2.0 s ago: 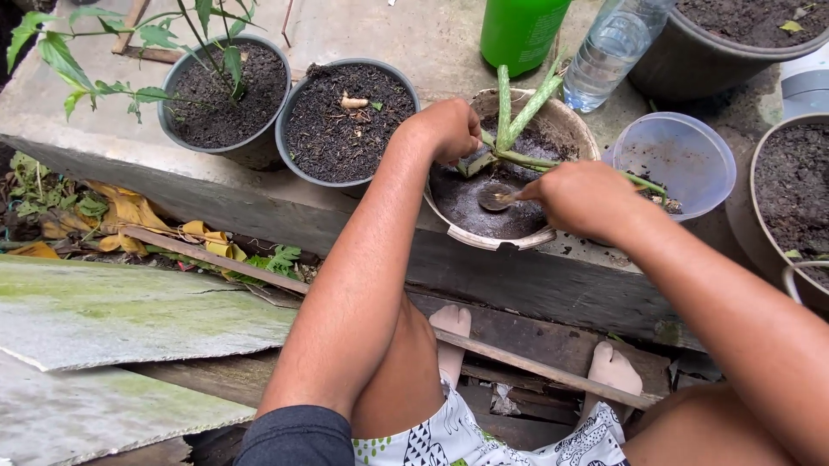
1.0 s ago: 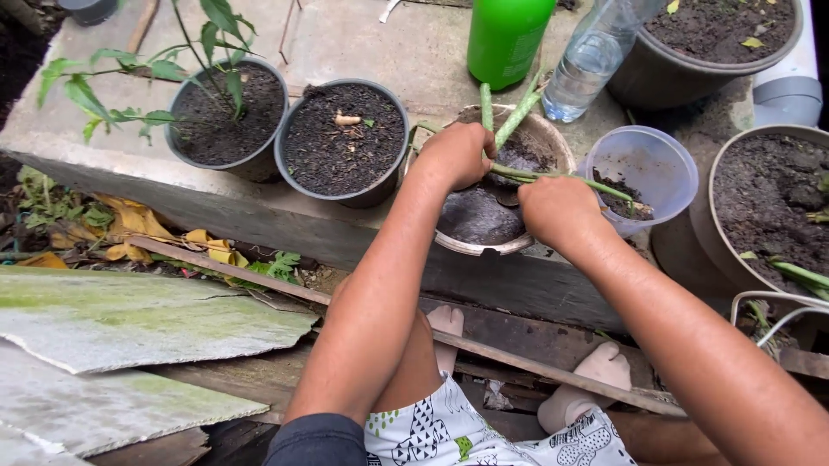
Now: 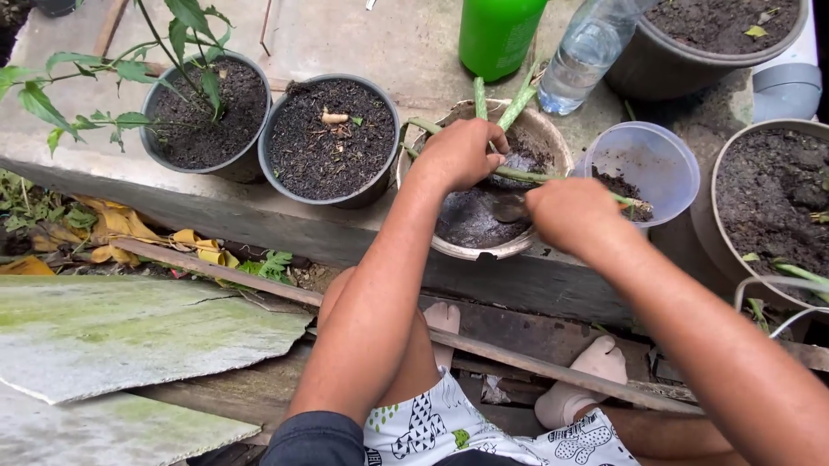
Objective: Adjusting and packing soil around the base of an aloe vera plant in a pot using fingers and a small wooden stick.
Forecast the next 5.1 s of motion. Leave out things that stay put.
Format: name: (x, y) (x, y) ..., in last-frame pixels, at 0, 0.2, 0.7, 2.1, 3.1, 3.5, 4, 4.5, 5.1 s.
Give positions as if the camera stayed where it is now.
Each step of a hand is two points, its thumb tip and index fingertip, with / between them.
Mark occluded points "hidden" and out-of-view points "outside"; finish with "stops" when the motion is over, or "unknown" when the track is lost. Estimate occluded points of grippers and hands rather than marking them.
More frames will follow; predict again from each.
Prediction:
aloe vera plant: (505, 163) (485, 157) (490, 155) (508, 165) (495, 169) (495, 169) (495, 169) (513, 155) (501, 156)
long-handled golden spoon: (518, 210) (514, 201) (504, 207) (620, 187) (655, 161) (655, 164) (658, 173) (650, 183) (632, 183)
shallow beige pot: (484, 189) (484, 189) (484, 189) (484, 189) (477, 169) stops
left hand: (499, 158)/(502, 157) (480, 152)/(485, 150) (481, 160)/(484, 157) (502, 190)/(494, 191) (519, 223)/(548, 201) (533, 245)/(554, 201) (469, 239)/(519, 236) (476, 162)/(497, 145) (494, 154)/(510, 150)
right hand: (553, 213)/(543, 224) (559, 198)/(545, 208) (549, 202)/(533, 208) (664, 173)/(619, 184) (703, 177)/(669, 162) (694, 172)/(665, 162) (700, 181)/(666, 170) (686, 199)/(649, 177) (676, 196)/(646, 178)

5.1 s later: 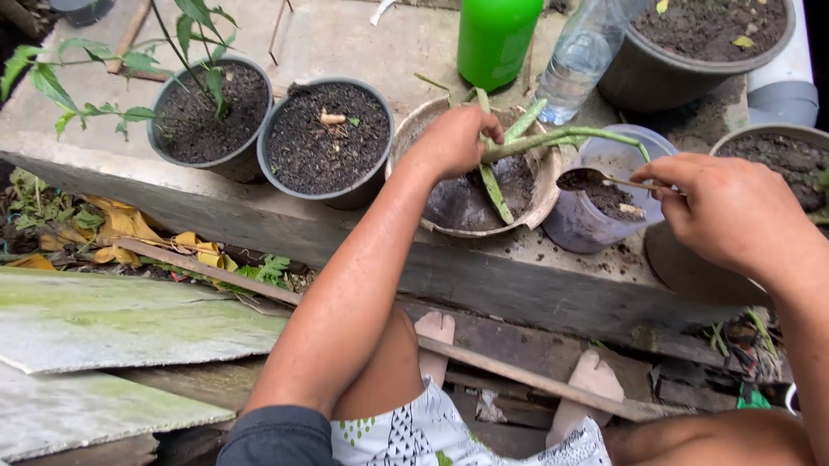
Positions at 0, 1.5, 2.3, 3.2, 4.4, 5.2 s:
aloe vera plant: (492, 153) (533, 148) (519, 144) (562, 140) (499, 144) (493, 150)
long-handled golden spoon: (624, 183) (631, 178) (585, 149) (660, 194) (658, 202) (656, 202)
left hand: (488, 155)/(504, 152) (537, 124)/(559, 107) (511, 126)/(534, 114) (541, 148)/(559, 128) (574, 207)/(576, 135) (575, 208)/(577, 131)
right hand: (668, 195)/(638, 178) (653, 151)/(621, 165) (575, 119)/(573, 120) (678, 187)/(664, 184) (675, 194)/(660, 204) (687, 185)/(660, 206)

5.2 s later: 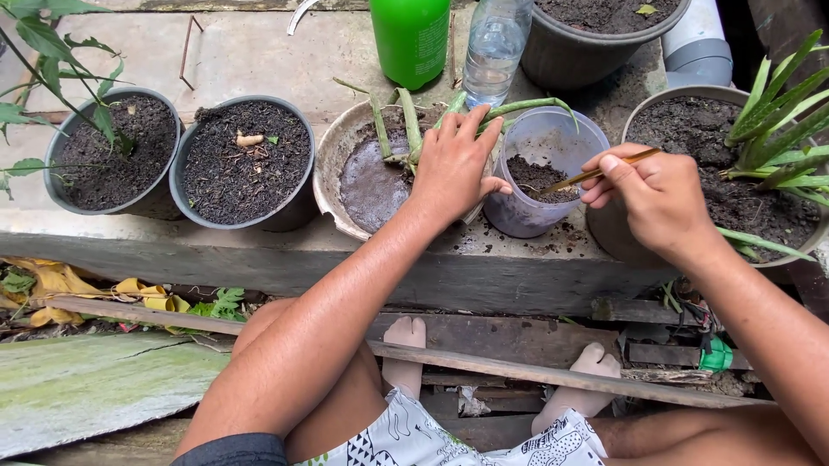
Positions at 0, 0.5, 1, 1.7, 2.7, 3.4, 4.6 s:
aloe vera plant: (414, 148) (409, 136) (416, 146) (471, 128) (439, 138) (411, 137) (413, 140)
long-handled golden spoon: (580, 177) (618, 152) (577, 179) (621, 144) (499, 168) (590, 155) (590, 158)
left hand: (510, 194)/(498, 116) (499, 179)/(491, 110) (509, 195)/(500, 120) (475, 161)/(478, 97) (422, 123)/(456, 86) (503, 180)/(500, 123) (474, 184)/(498, 118)
right hand: (605, 157)/(585, 181) (664, 125)/(639, 144) (591, 168)/(574, 189) (672, 120)/(649, 133) (555, 191)/(525, 186) (607, 161)/(597, 148) (611, 149)/(608, 142)

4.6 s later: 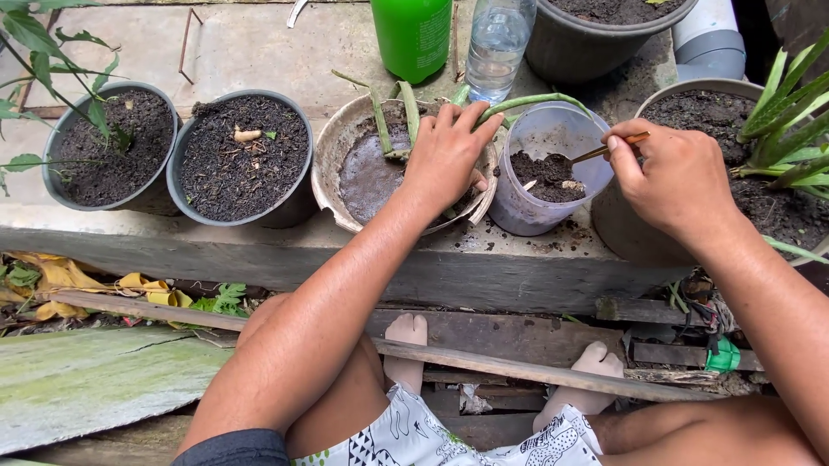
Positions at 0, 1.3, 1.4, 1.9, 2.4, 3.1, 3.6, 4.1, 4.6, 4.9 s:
long-handled golden spoon: (593, 153) (593, 148) (590, 140) (563, 149) (535, 158) (573, 167) (567, 165) (583, 173) (593, 169) (590, 176)
left hand: (475, 179)/(498, 111) (491, 168)/(495, 147) (505, 175)/(494, 146) (511, 181)/(501, 141) (513, 183)/(502, 142) (503, 164)/(498, 114) (518, 197)/(514, 169) stops
right hand: (614, 143)/(612, 136) (612, 142)/(611, 133) (608, 141)/(605, 127) (553, 140)/(556, 155) (554, 153)/(545, 157) (598, 155)/(582, 160) (591, 155)/(575, 158) (609, 158)/(590, 168) (632, 147)/(612, 160) (624, 163)/(604, 171)

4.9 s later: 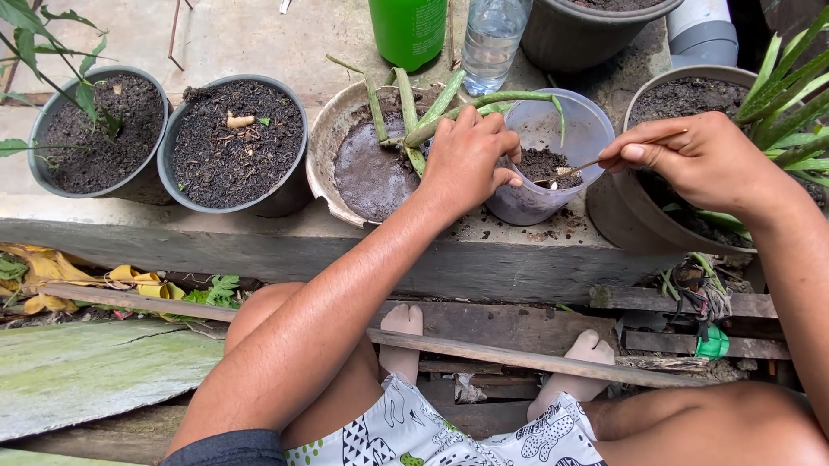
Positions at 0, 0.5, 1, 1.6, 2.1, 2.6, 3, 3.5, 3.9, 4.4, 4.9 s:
aloe vera plant: (414, 137) (414, 137) (414, 137) (462, 115) (430, 130) (421, 136) stops
long-handled golden spoon: (591, 163) (588, 165) (609, 155) (620, 126) (524, 128) (473, 156) (480, 151) (467, 142) (469, 139) (468, 132) (466, 138)
left hand: (521, 188)/(513, 160) (522, 187)/(512, 159) (520, 185)/(512, 158) (447, 135)/(465, 131) (426, 119)/(444, 115) (401, 115)/(419, 110) (414, 122)/(429, 114) (404, 128)/(418, 119) (408, 127)/(420, 120) stops
right hand: (624, 150)/(605, 158) (623, 153)/(603, 159) (637, 132)/(624, 141) (668, 99)/(649, 109) (561, 113)/(544, 116) (524, 175)/(485, 173) (548, 174)/(490, 167) (524, 148)/(480, 152) (530, 151)/(482, 151) (497, 144)/(483, 137) (488, 160)/(474, 153)

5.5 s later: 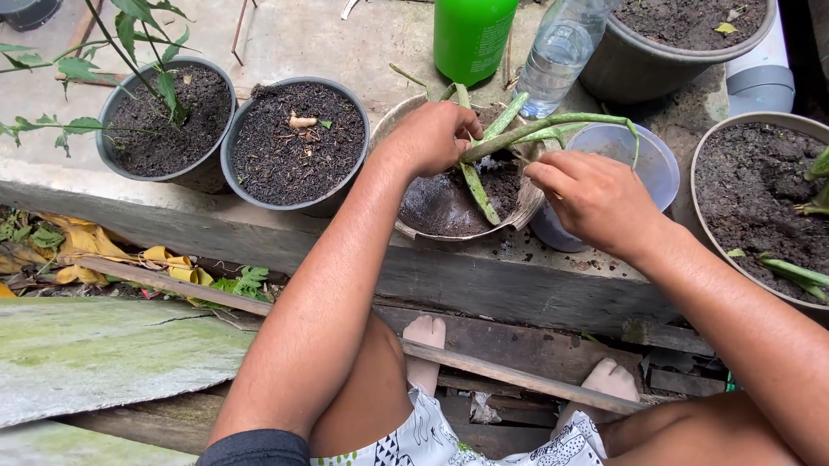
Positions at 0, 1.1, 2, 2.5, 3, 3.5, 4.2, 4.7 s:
long-handled golden spoon: (521, 158) (532, 175) (523, 169) (525, 181) (532, 156) (520, 171) (537, 183) (542, 188)
right hand: (542, 183)/(533, 173) (568, 181)/(551, 173) (528, 195)/(529, 192) (545, 177)/(536, 183) (559, 166)/(551, 165) (552, 192)/(534, 186) (565, 199)/(553, 195) (576, 204)/(566, 202)

